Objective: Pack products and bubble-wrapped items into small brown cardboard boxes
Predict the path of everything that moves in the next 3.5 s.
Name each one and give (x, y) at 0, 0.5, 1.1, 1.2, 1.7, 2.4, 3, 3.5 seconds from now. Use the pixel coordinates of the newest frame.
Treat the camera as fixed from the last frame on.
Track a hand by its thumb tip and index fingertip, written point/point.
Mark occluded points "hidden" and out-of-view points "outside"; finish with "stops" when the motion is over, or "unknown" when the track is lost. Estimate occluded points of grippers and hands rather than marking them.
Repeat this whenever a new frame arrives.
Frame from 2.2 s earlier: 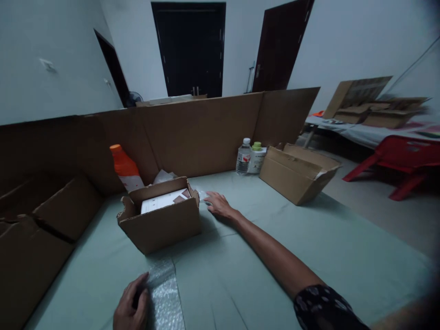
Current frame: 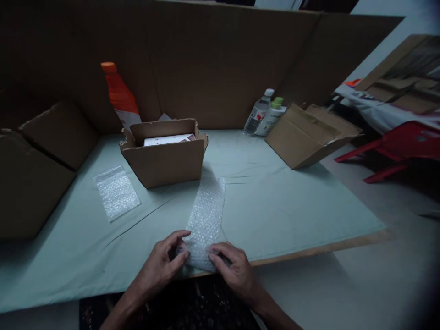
long bubble wrap strip: (206, 220) (207, 219) (205, 218) (205, 218) (204, 220) (199, 221) (187, 244) (185, 228)
left hand: (186, 249)/(190, 234) (191, 248)/(193, 228) (188, 247)/(192, 229) (188, 256)/(198, 236) (191, 241)/(195, 222) (187, 235)/(182, 217) (181, 241)/(170, 218) (169, 219)/(168, 207)
right hand: (209, 252)/(204, 251) (212, 263)/(204, 257) (211, 259)/(203, 252) (210, 254)/(202, 249) (210, 255)/(204, 244) (210, 241)/(204, 232) (203, 247)/(205, 218) (200, 226)/(197, 217)

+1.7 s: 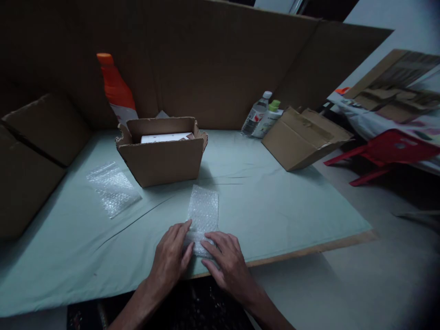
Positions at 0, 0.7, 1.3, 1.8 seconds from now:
long bubble wrap strip: (203, 221) (197, 222) (186, 245) (186, 230)
left hand: (189, 242)/(193, 223) (184, 236)/(179, 218) (178, 242)/(166, 219) (166, 220)/(165, 207)
right hand: (207, 256)/(201, 245) (207, 242)/(201, 233) (201, 249)/(203, 219) (198, 227)/(194, 218)

